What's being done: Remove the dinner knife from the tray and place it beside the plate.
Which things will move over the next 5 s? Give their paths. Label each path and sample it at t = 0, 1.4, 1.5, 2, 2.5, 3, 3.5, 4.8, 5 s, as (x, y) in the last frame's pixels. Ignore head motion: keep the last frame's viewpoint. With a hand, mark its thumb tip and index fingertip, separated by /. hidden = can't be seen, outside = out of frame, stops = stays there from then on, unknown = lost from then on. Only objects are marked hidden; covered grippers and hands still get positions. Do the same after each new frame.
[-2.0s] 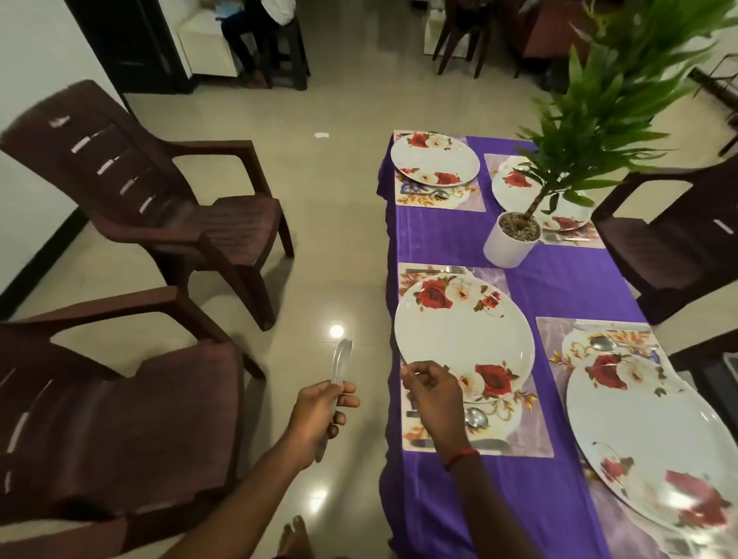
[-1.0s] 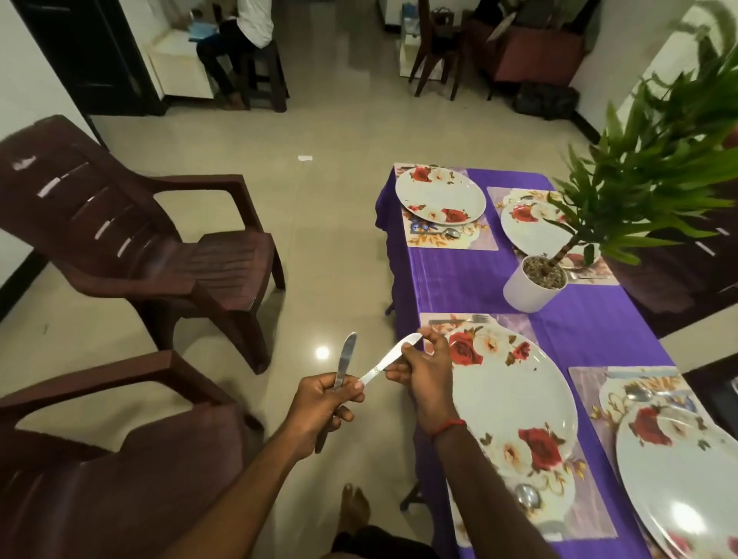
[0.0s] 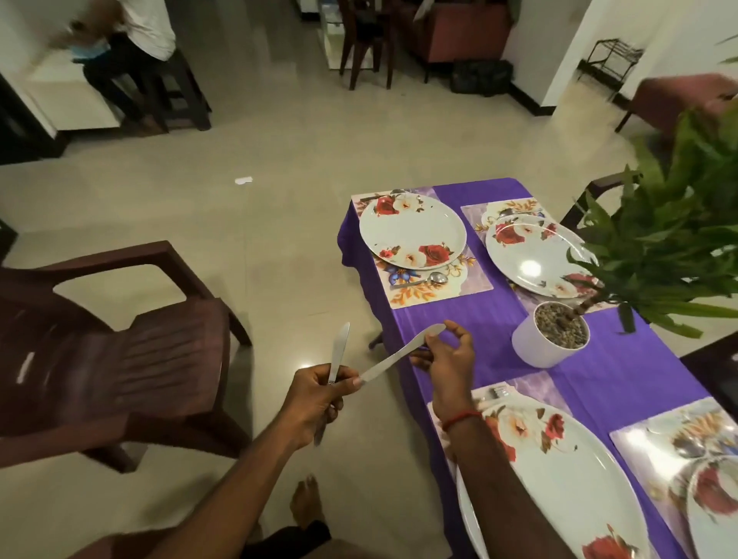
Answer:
steel dinner knife: (400, 354) (426, 291) stops
steel dinner knife: (333, 375) (377, 279) (379, 278) (384, 278) (383, 278) (363, 235) (349, 191) (350, 144) (358, 140)
left hand: (362, 385)/(356, 382) (391, 296)/(386, 294) (392, 295)/(387, 294) (399, 297)/(390, 296) (398, 293)/(391, 293) (368, 229)/(374, 250) (344, 189)/(352, 207) (337, 143)/(339, 148) (345, 139)/(346, 143)
right hand: (431, 331)/(442, 321) (444, 285)/(463, 279) (444, 289)/(463, 283) (447, 289)/(465, 284) (446, 288)/(463, 284) (440, 226)/(444, 227) (353, 185)/(350, 187) (367, 137)/(366, 140) (376, 134)/(376, 136)

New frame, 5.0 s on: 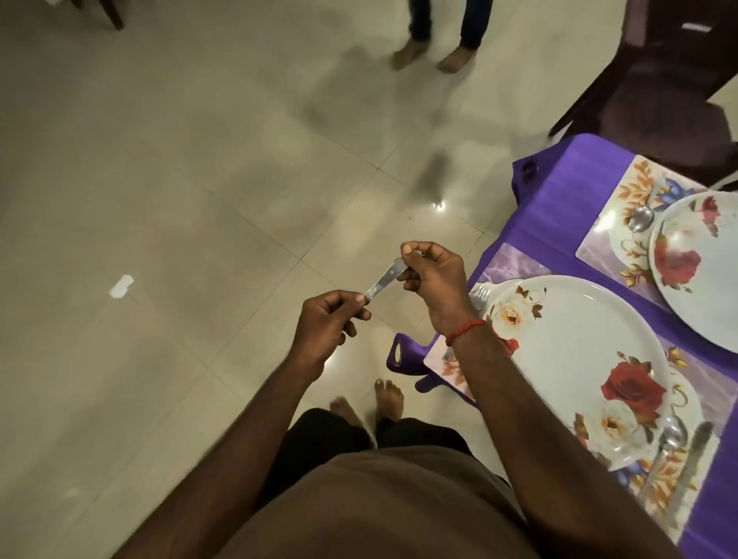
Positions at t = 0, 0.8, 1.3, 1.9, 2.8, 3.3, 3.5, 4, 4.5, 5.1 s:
steel dinner knife: (382, 284) (380, 170) (427, 138) (516, 83) (636, 62) (697, 122) (684, 144) (645, 183) (633, 187) (633, 186)
left hand: (359, 298)/(365, 302) (350, 178)/(352, 186) (391, 139)/(390, 148) (485, 68)/(483, 76) (625, 44)/(625, 50) (694, 98)/(688, 103) (684, 121)/(679, 124) (650, 163)/(650, 162) (645, 166)/(646, 162) (652, 170)/(674, 177)
right hand: (405, 249)/(402, 249) (421, 152)/(420, 158) (476, 128)/(476, 135) (567, 98)/(566, 103) (652, 102)/(653, 106) (698, 168)/(706, 172) (676, 194)/(683, 197) (624, 223)/(630, 225) (615, 227)/(614, 234) (636, 214)/(653, 226)

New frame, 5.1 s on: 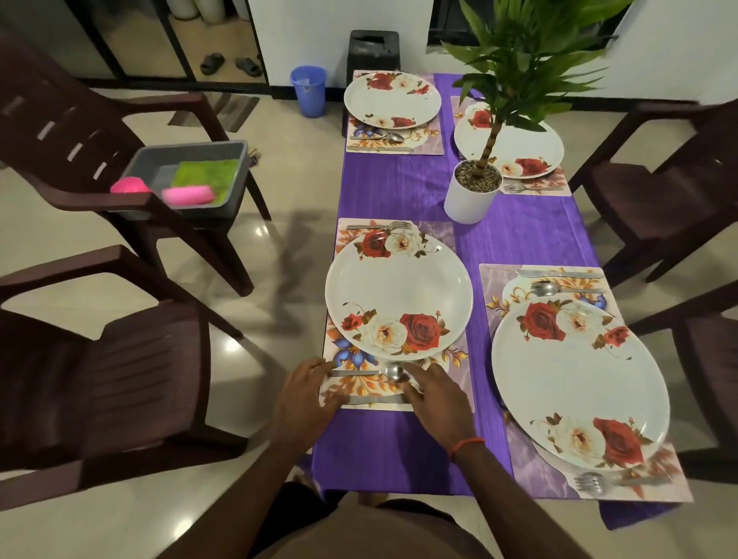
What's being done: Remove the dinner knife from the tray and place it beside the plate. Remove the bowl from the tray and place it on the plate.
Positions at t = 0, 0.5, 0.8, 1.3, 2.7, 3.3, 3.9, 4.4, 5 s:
left hand: (347, 390)/(332, 364) (352, 401)/(342, 373) (337, 405)/(338, 393) (329, 396)/(331, 383) (132, 296)/(121, 263) (157, 207)/(147, 191) (129, 141)/(117, 136) (106, 122)/(94, 124) (111, 122)/(96, 134)
right hand: (406, 383)/(403, 362) (414, 395)/(419, 374) (420, 404)/(420, 393) (416, 403)/(421, 387) (132, 283)/(158, 251) (166, 203)/(178, 177) (143, 145)/(151, 128) (117, 120)/(123, 109) (124, 122)/(124, 116)

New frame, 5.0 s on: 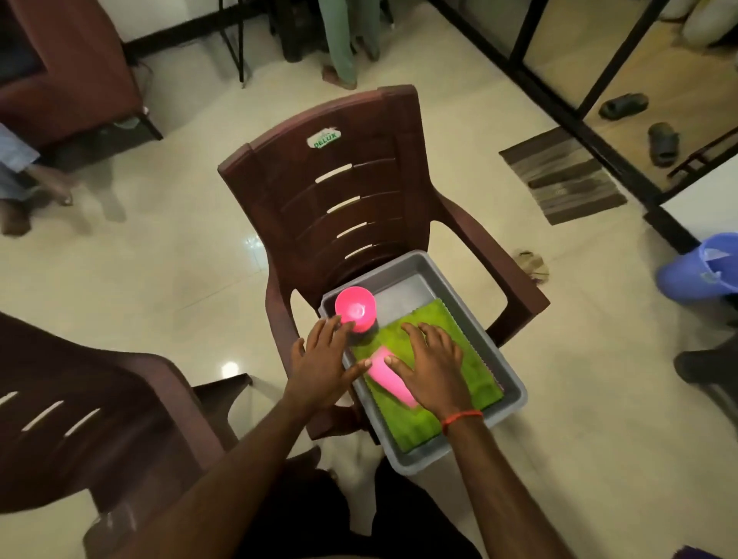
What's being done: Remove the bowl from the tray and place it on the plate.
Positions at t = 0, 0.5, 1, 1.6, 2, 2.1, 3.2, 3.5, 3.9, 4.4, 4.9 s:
stack of pink bowls: (355, 309) (356, 307) (360, 311) (398, 300) (449, 335) (470, 353) outside outside outside outside outside
left hand: (370, 357)/(351, 320) (364, 308)/(342, 294) (363, 294)/(347, 289) (370, 268)/(384, 271) (432, 301)/(448, 310) (463, 322)/(478, 329) outside outside outside outside outside
right hand: (388, 356)/(404, 326) (377, 318)/(389, 310) (368, 314)/(369, 303) (398, 306)/(403, 291) (467, 343)/(487, 324) (507, 365)/(516, 352) outside outside outside outside outside

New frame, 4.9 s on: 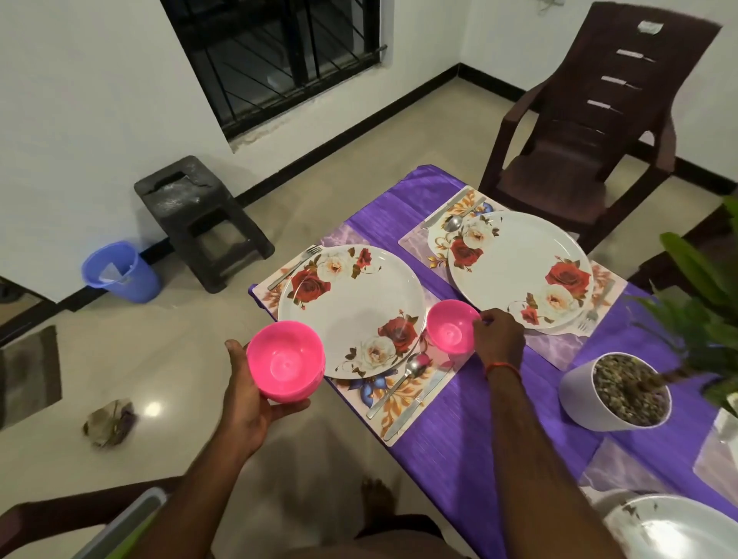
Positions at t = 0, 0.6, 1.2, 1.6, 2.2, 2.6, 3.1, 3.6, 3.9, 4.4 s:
stack of pink bowls: (285, 361) (268, 335) (155, 283) (114, 269) (115, 187) (136, 155) (159, 102) (206, 101) (251, 88) (301, 74)
left hand: (240, 341)/(270, 339) (218, 315)/(256, 319) (93, 254)/(154, 268) (43, 243)/(112, 252) (50, 154)/(115, 176) (91, 127)/(138, 145) (125, 53)/(176, 103) (193, 68)/(216, 92) (239, 53)/(262, 83) (295, 34)/(315, 71)
right hand: (480, 322)/(478, 318) (408, 279)/(417, 269) (179, 256)/(180, 258) (140, 242)/(144, 239) (137, 169)/(141, 171) (156, 141)/(159, 141) (178, 90)/(180, 95) (224, 94)/(225, 100) (269, 84)/(267, 95) (321, 73)/(318, 81)

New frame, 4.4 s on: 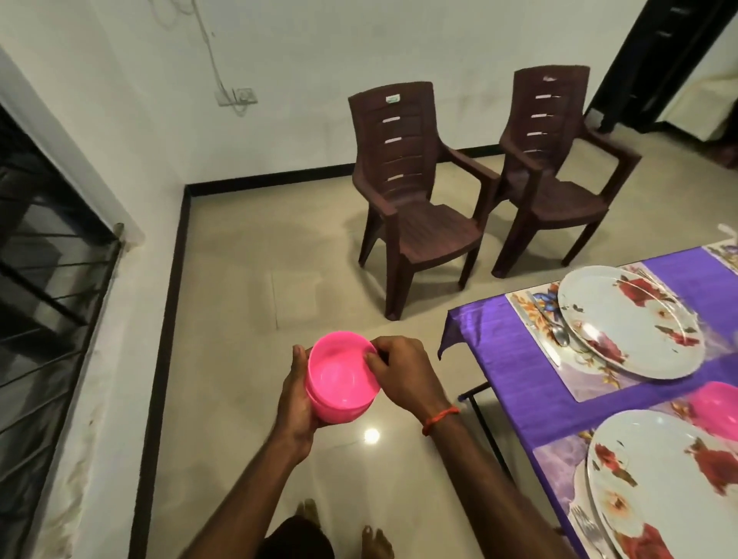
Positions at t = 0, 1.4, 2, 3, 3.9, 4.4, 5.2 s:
stack of pink bowls: (341, 378) (441, 267) (488, 256) (528, 194) (593, 179) (641, 170) (735, 155)
pink bowl: hidden (524, 334) (597, 377) (598, 364) (598, 364) hidden hidden
left hand: (298, 346)/(332, 354) (433, 228)/(453, 253) (487, 217)/(498, 247) (535, 162)/(542, 189) (602, 149)/(605, 175) (653, 139)/(655, 165) outside
right hand: (370, 351)/(367, 362) (548, 336)/(553, 341) (612, 394)/(614, 403) (556, 199)/(558, 209) (616, 185)/(620, 184) (666, 175)/(667, 178) outside

